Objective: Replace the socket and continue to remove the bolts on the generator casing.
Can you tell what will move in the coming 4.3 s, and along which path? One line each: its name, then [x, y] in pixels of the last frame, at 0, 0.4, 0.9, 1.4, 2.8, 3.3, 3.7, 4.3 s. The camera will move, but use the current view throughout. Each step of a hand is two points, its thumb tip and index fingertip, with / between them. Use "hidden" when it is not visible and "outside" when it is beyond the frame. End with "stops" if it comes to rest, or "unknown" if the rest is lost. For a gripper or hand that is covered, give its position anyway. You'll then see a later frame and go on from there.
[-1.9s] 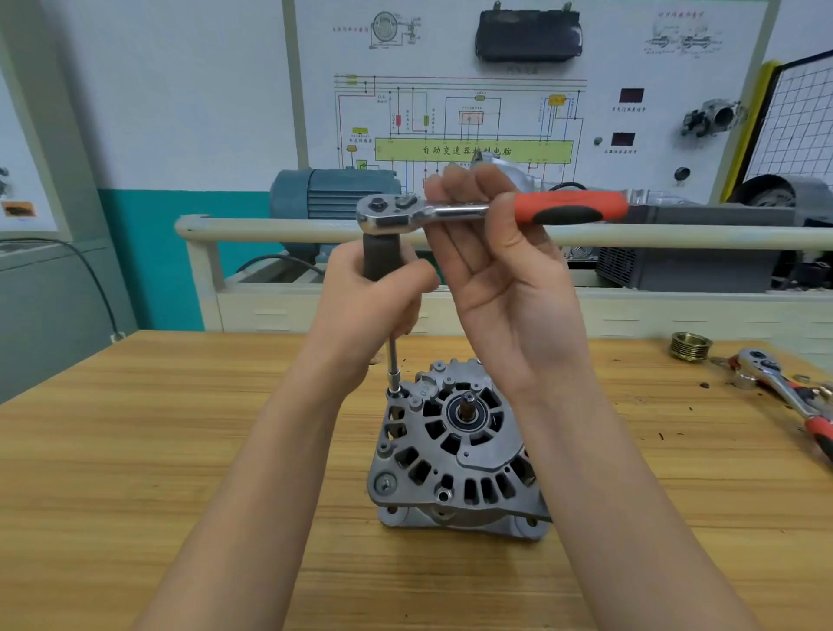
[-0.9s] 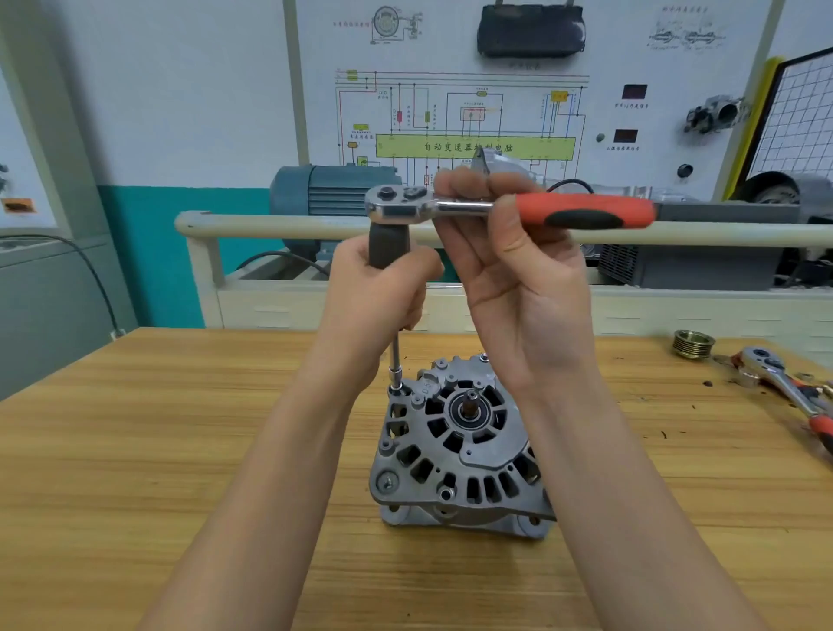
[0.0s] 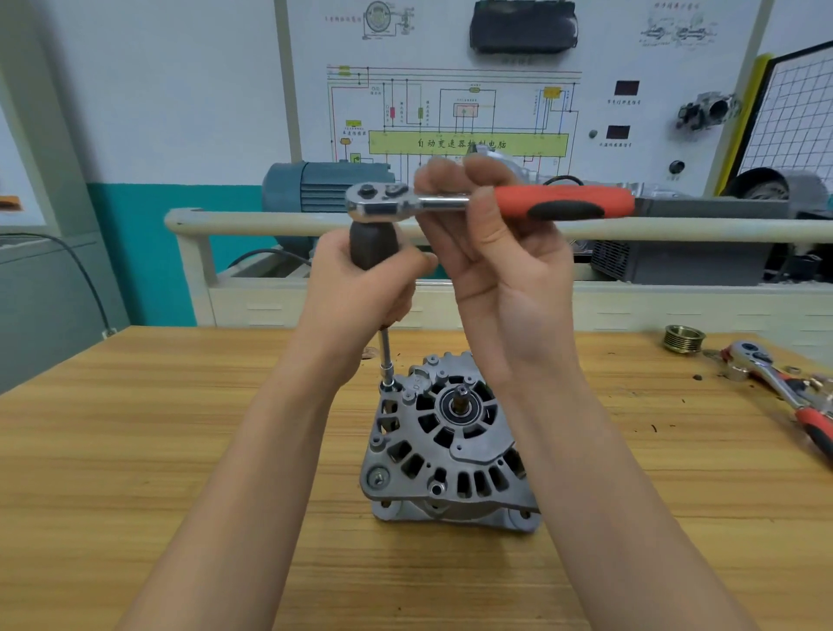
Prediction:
left hand: [430, 260]/[398, 278] [418, 260]/[393, 278] [434, 277]/[402, 292] [444, 278]/[407, 286] [435, 268]/[406, 277] [416, 253]/[398, 272] [420, 265]/[392, 285] [429, 267]/[401, 284]
right hand: [458, 197]/[451, 177] [447, 209]/[459, 190] [484, 191]/[462, 171] [482, 197]/[461, 173] [447, 199]/[445, 179] [438, 214]/[450, 191] [456, 197]/[460, 181] [469, 195]/[464, 175]

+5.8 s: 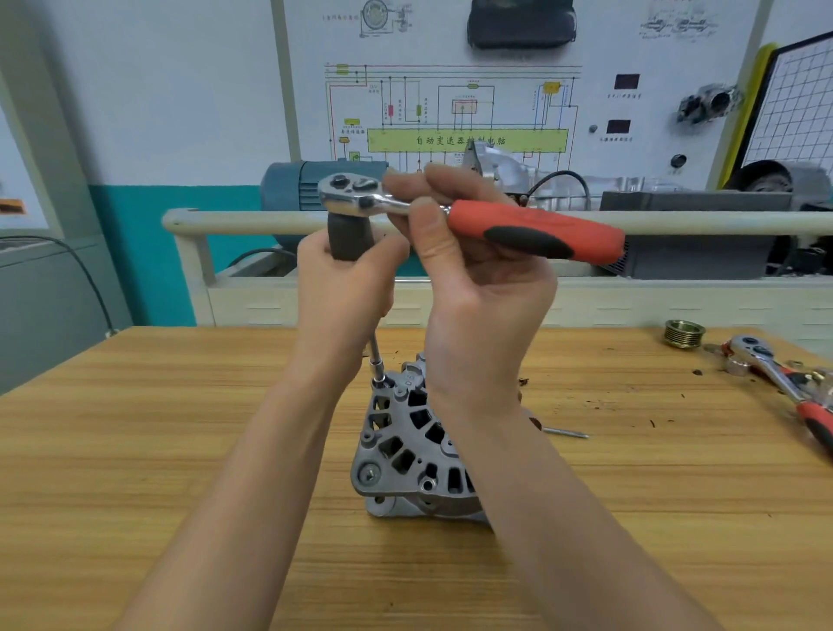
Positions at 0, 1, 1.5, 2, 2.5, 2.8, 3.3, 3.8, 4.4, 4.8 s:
ratchet wrench with red and black handle: [466, 219] [465, 198] [471, 197] [490, 214] [478, 206] [470, 202] [484, 215] [487, 203] [475, 198] [474, 203]
left hand: [401, 242]/[388, 257] [431, 289]/[377, 294] [427, 274]/[391, 289] [409, 258]/[388, 271] [410, 256]/[381, 277] [420, 267]/[392, 281] [413, 253]/[389, 273] [413, 258]/[397, 273] [421, 258]/[393, 279] [422, 259]/[391, 283]
right hand: [407, 216]/[421, 189] [464, 190]/[439, 170] [443, 190]/[439, 174] [440, 208]/[450, 188] [435, 196]/[444, 180] [435, 192]/[438, 180] [432, 208]/[445, 188] [453, 193]/[457, 178] [459, 186]/[451, 170] [439, 190]/[441, 178]

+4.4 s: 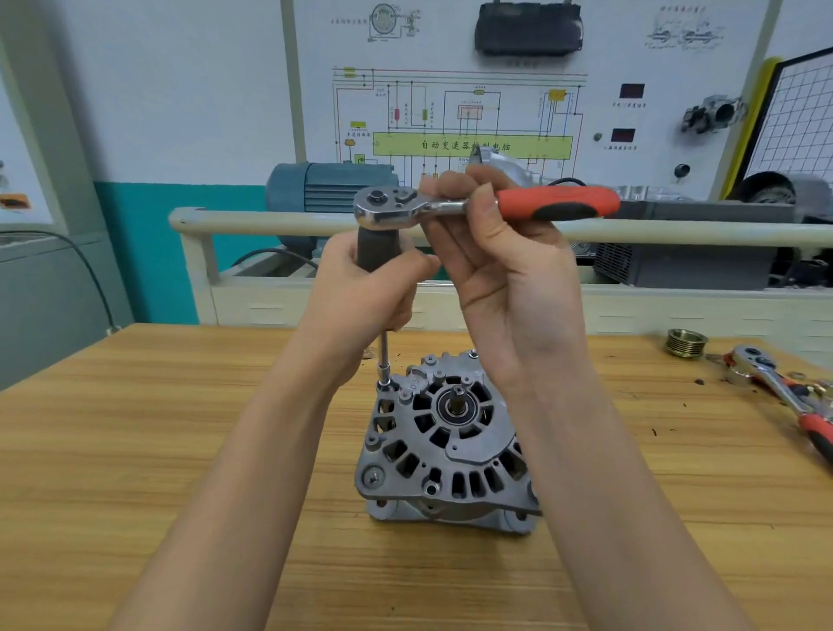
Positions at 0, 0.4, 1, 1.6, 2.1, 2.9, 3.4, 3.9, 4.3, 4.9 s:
ratchet wrench with red and black handle: [488, 206] [488, 210] [488, 214] [494, 230] [500, 210] [488, 223] [495, 211] [482, 210] [482, 213] [488, 219]
left hand: [431, 263]/[404, 284] [433, 264]/[402, 287] [430, 269]/[398, 290] [423, 258]/[400, 283] [438, 260]/[406, 277] [422, 256]/[400, 282] [418, 259]/[395, 279] [439, 286]/[393, 303] [431, 278]/[394, 292] [424, 266]/[397, 290]
right hand: [473, 193]/[465, 177] [453, 197]/[455, 185] [440, 205]/[451, 189] [435, 223]/[453, 199] [466, 198]/[470, 187] [432, 221]/[449, 197] [449, 207]/[459, 193] [469, 199]/[459, 183] [436, 208]/[446, 189] [433, 215]/[450, 195]

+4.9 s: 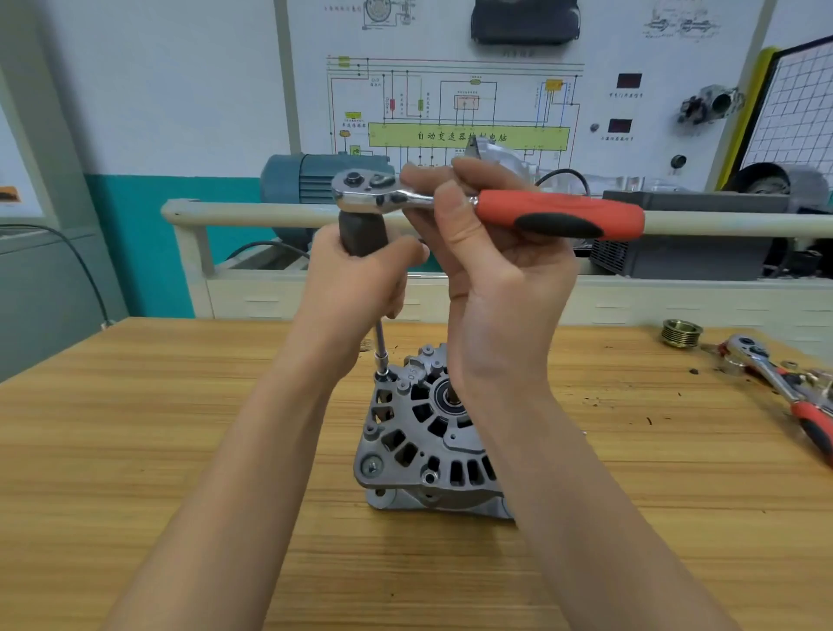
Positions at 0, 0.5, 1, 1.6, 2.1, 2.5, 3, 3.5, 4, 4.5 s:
ratchet wrench with red and black handle: [485, 206] [486, 202] [470, 195] [469, 196] [477, 196] [485, 203] [487, 192] [479, 195] [481, 195] [488, 193]
left hand: [421, 255]/[394, 279] [419, 254]/[392, 279] [437, 285]/[388, 300] [442, 291]/[391, 306] [441, 290]/[388, 298] [413, 241]/[391, 261] [427, 259]/[394, 282] [437, 275]/[396, 295] [438, 280]/[394, 296] [438, 265]/[400, 287]
right hand: [430, 201]/[447, 181] [435, 198]/[446, 179] [462, 188]/[449, 170] [465, 186]/[446, 168] [462, 190]/[449, 172] [428, 199]/[448, 179] [460, 186]/[455, 172] [466, 186]/[451, 172] [469, 186]/[458, 172] [461, 186]/[454, 172]

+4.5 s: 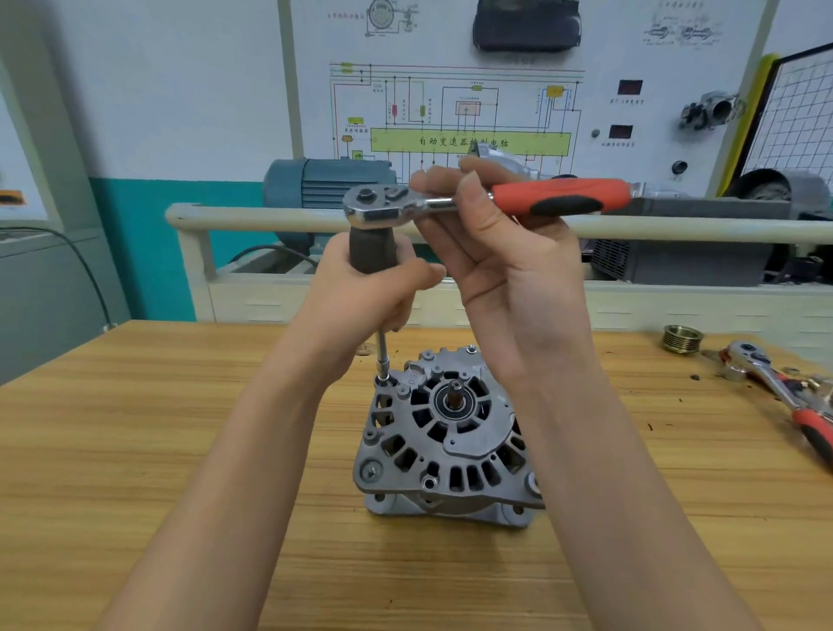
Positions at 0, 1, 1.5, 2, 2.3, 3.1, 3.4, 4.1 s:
ratchet wrench with red and black handle: [488, 200] [491, 205] [482, 200] [480, 205] [480, 210] [478, 215] [468, 207] [484, 204]
left hand: [438, 271]/[400, 293] [424, 262]/[391, 283] [441, 279]/[401, 299] [432, 272]/[398, 286] [412, 244]/[398, 268] [409, 239]/[398, 276] [436, 288]/[379, 300] [427, 265]/[393, 287]
right hand: [461, 193]/[454, 180] [443, 198]/[451, 186] [472, 184]/[460, 176] [447, 195]/[448, 182] [424, 204]/[440, 188] [415, 208]/[433, 193] [454, 195]/[442, 182] [445, 195]/[449, 182]

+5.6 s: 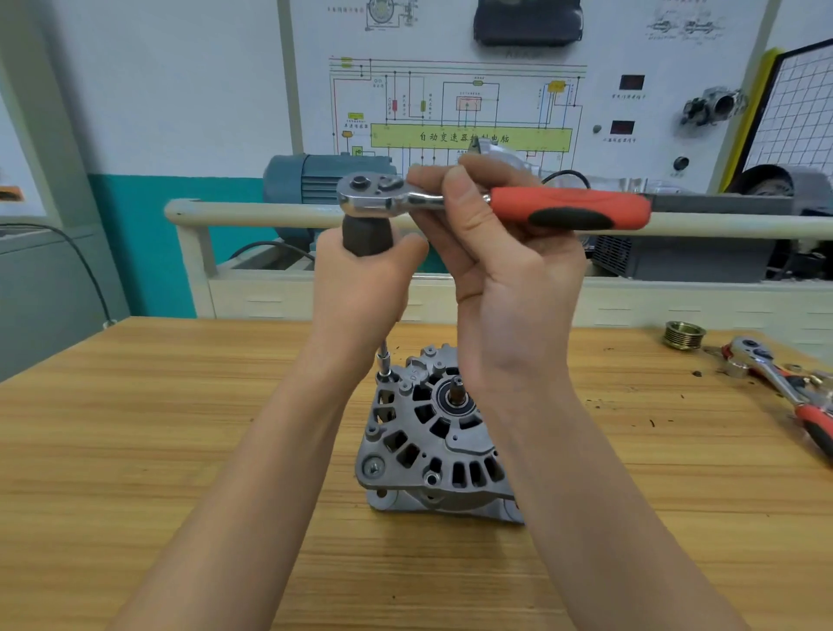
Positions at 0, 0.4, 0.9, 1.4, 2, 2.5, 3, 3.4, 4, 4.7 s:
left hand: [416, 251]/[392, 268] [454, 289]/[397, 305] [438, 265]/[405, 285] [423, 245]/[400, 270] [420, 251]/[406, 266] [431, 260]/[407, 280] [443, 278]/[397, 290] [428, 249]/[406, 274] [423, 245]/[403, 272] [421, 248]/[393, 266]
right hand: [438, 197]/[452, 185] [465, 190]/[464, 177] [459, 192]/[461, 179] [434, 197]/[453, 181] [447, 194]/[460, 179] [459, 187]/[469, 175] [458, 200]/[454, 176] [431, 197]/[452, 181] [427, 200]/[453, 185] [434, 198]/[458, 179]

